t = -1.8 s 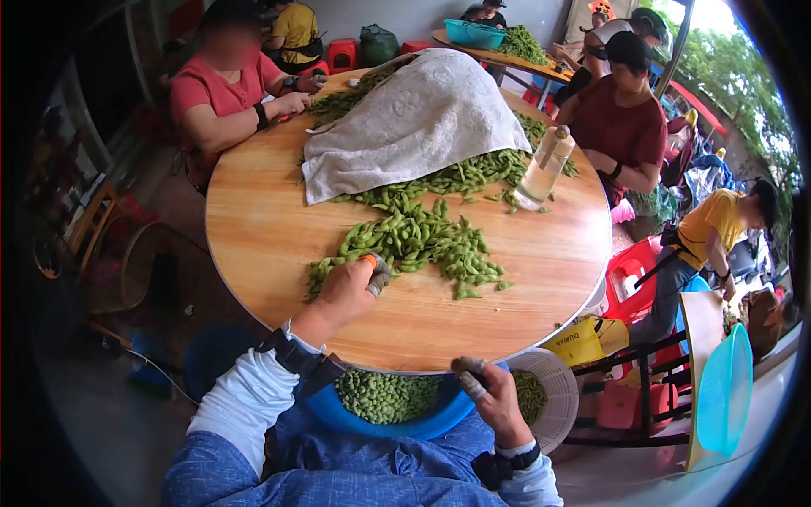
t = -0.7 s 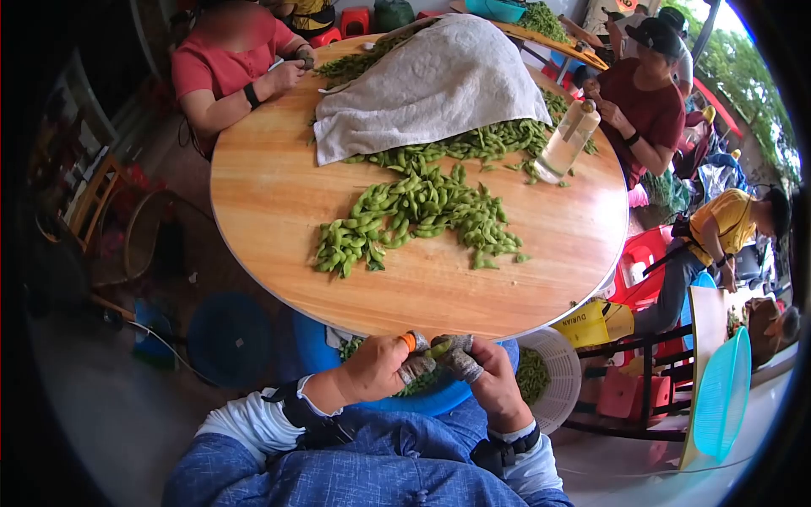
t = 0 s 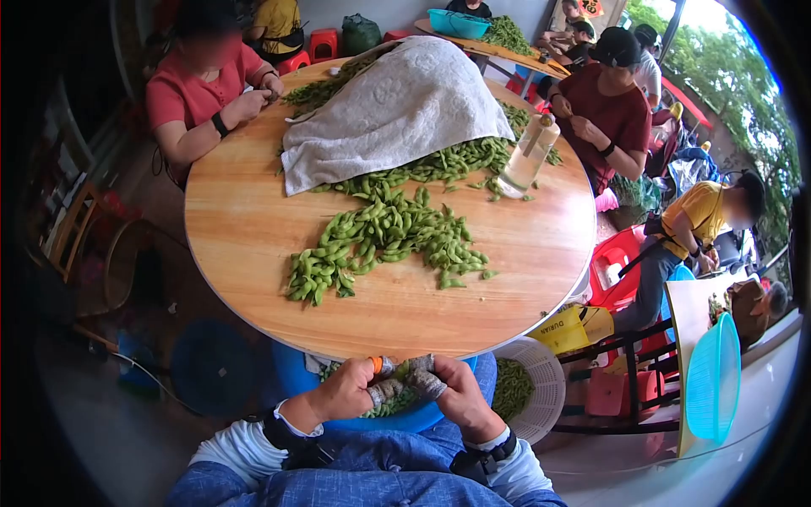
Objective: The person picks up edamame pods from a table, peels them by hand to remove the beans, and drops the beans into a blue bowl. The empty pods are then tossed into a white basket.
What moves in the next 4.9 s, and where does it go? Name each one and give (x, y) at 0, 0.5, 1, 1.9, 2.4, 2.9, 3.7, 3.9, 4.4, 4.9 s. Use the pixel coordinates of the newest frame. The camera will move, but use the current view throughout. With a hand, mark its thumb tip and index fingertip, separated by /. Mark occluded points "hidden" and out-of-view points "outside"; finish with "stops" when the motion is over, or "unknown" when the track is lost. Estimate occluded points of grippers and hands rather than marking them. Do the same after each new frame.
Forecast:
green edamame pod: (403, 370) (400, 373) (400, 365) (389, 358) (392, 375) (389, 380) hidden hidden hidden hidden
small heap of edamame pods: (389, 236) (389, 236) (389, 236) (389, 236) (389, 236) (389, 236) (389, 236) (376, 237) (374, 252) (374, 252)
left hand: (403, 394)/(411, 378) (401, 391)/(411, 384) (384, 379)/(389, 359) (377, 353)/(388, 359) (394, 378)/(386, 383) (380, 383)/(389, 375) (292, 310)/(281, 276) (291, 261)/(277, 241) (289, 259)/(286, 244) outside
right hand: (414, 377)/(403, 369) (409, 379)/(399, 369) (409, 371)/(401, 359) (398, 375)/(395, 362) (403, 389)/(395, 380) (403, 392)/(397, 383) (517, 275)/(518, 259) (456, 250)/(454, 241) (463, 274)/(459, 257) (460, 307)/(458, 295)

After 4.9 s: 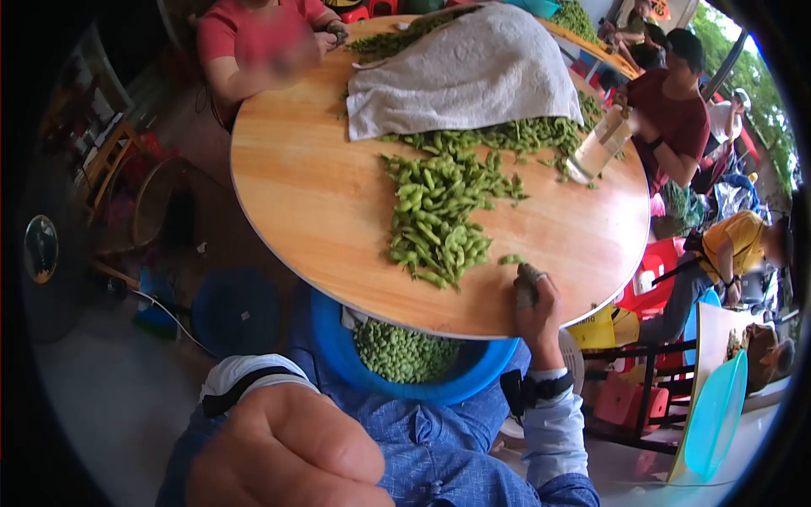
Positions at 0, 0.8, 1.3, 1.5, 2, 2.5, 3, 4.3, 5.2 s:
green edamame pod: (511, 260) (511, 260) (511, 260) (511, 260) (511, 260) (511, 260) (511, 260) (495, 335) (468, 359)
left hand: outside (377, 267)/(381, 267) (370, 272)/(373, 269) (394, 326)/(395, 318) (493, 334)/(493, 324) (480, 321)/(483, 312) (483, 371)/(490, 357) (496, 330)/(492, 341) (463, 350)/(461, 357)
right hand: (524, 283)/(525, 270) (425, 357)/(435, 356) (459, 361)/(455, 353) (501, 368)/(494, 364) (529, 396)/(534, 392) (529, 400)/(533, 392) (494, 386)/(504, 383) (515, 362)/(506, 350) (486, 371)/(473, 358)

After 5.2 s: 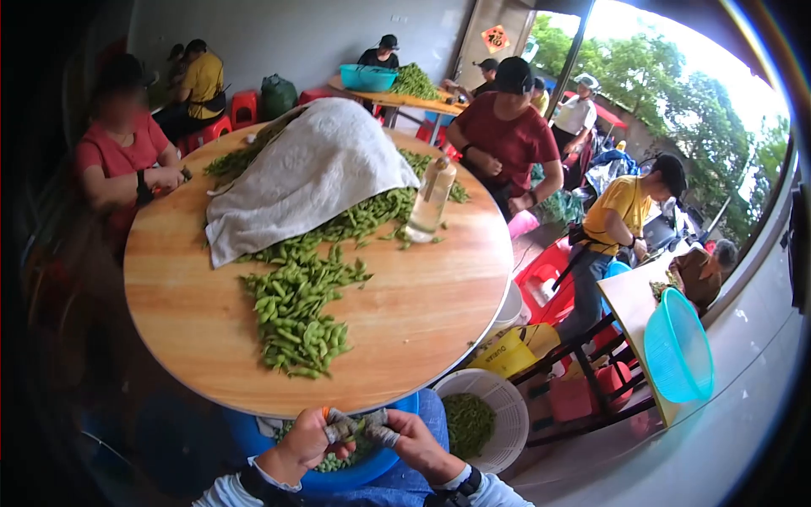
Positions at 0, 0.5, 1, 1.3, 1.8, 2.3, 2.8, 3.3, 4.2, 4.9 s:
green edamame pod: (359, 428) (354, 422) (340, 424) (336, 431) (345, 442) hidden hidden hidden hidden hidden
green edamame pod: hidden hidden (304, 372) (304, 372) (304, 372) (304, 372) hidden hidden (310, 401) (336, 422)
left hand: (347, 422)/(349, 428) (349, 438)/(336, 421) (327, 421)/(341, 431) (347, 439)/(344, 423) (330, 444)/(333, 442) (331, 455)/(323, 439) (327, 395)/(317, 383) (311, 376)/(308, 365) (305, 408)/(303, 404) (325, 430)/(323, 424)
right hand: (371, 433)/(358, 426) (361, 427)/(352, 412) (346, 432)/(335, 421) (346, 431)/(337, 422) (350, 446)/(343, 438) (446, 421)/(447, 410) (449, 433)/(450, 425) (409, 431)/(420, 412) (354, 431)/(345, 420) (341, 425)/(333, 422)

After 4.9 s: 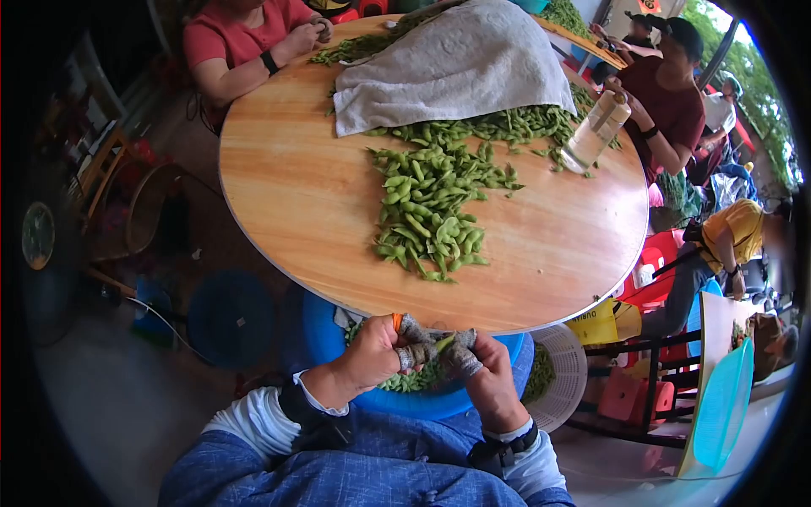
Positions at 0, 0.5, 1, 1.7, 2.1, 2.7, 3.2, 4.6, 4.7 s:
green edamame pod: (442, 343) (438, 350) (438, 360) hidden hidden hidden hidden hidden hidden
green edamame pod: (435, 276) (435, 276) (435, 276) (435, 276) (487, 278) (463, 348) (467, 342) (439, 345) (436, 345)
left hand: (431, 351)/(430, 343) (437, 362)/(433, 354) (430, 362)/(424, 354) (450, 332)/(447, 312) (479, 285)/(472, 283) (454, 346)/(452, 351) (462, 355)/(461, 340) (434, 358)/(442, 353) (430, 359)/(439, 356)
right hand: (450, 350)/(441, 343) (450, 357)/(440, 348) (441, 371)/(433, 360) (555, 374)/(561, 362) (514, 364)/(512, 351) (474, 363)/(465, 352) (468, 356)/(463, 341) (442, 362)/(438, 352) (441, 362)/(437, 355)

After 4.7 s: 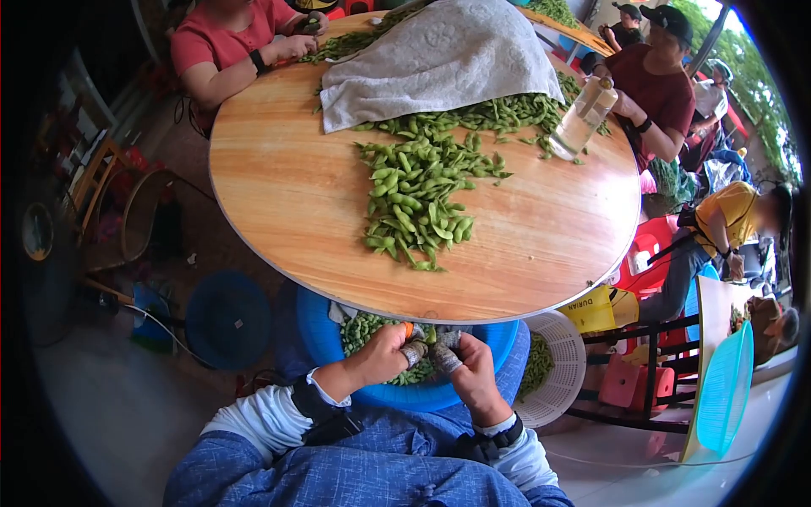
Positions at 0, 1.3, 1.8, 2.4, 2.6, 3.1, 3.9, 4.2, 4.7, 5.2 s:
green edamame pod: (430, 335) (426, 347) (423, 354) (426, 359) (428, 358) (429, 357) (419, 355) hidden hidden hidden
left hand: (423, 349)/(433, 346) (423, 356)/(425, 343) (419, 359)/(415, 356) (421, 371)/(422, 360) (405, 366)/(416, 346) (420, 358)/(417, 347) (408, 360)/(416, 350) (394, 365)/(406, 354) (414, 252)/(411, 251) (429, 346)/(425, 351)
right hand: (434, 352)/(430, 344) (434, 356)/(431, 349) (434, 360)/(428, 350) (434, 363)/(427, 353) (440, 357)/(434, 346) (438, 362)/(432, 353) (432, 361)/(429, 356) (566, 372)/(569, 360) (515, 359)/(511, 351) (453, 353)/(441, 343)

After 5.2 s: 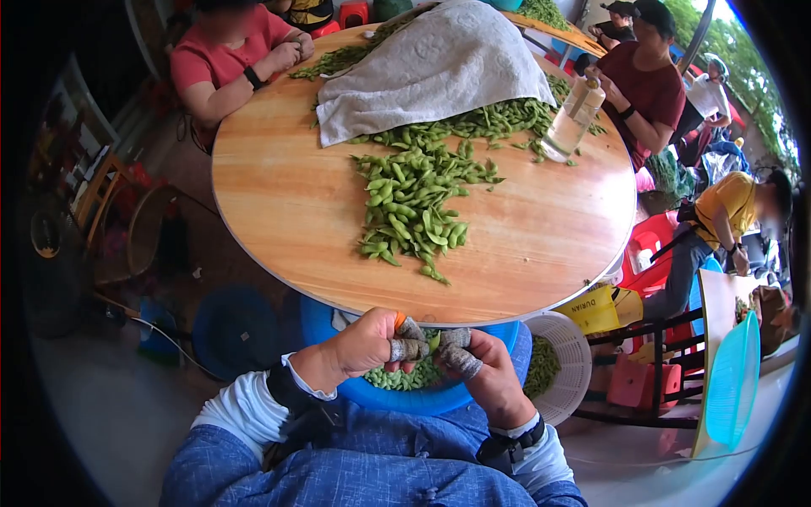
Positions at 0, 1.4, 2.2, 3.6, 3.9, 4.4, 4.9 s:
green edamame pod: (433, 274) (433, 274) (433, 274) (448, 327) (454, 334) (445, 336) (442, 345)
left hand: (425, 347)/(422, 352) (438, 362)/(433, 358) (406, 368)/(409, 361) (432, 327)/(431, 333) (437, 335)/(437, 339) (437, 352)/(436, 346) (434, 345)/(444, 326)
right hand: (448, 353)/(437, 345) (444, 361)/(434, 351) (458, 355)/(457, 354) (453, 343)/(442, 331) (459, 350)/(449, 340) (449, 349)/(441, 336) (449, 353)/(443, 334)

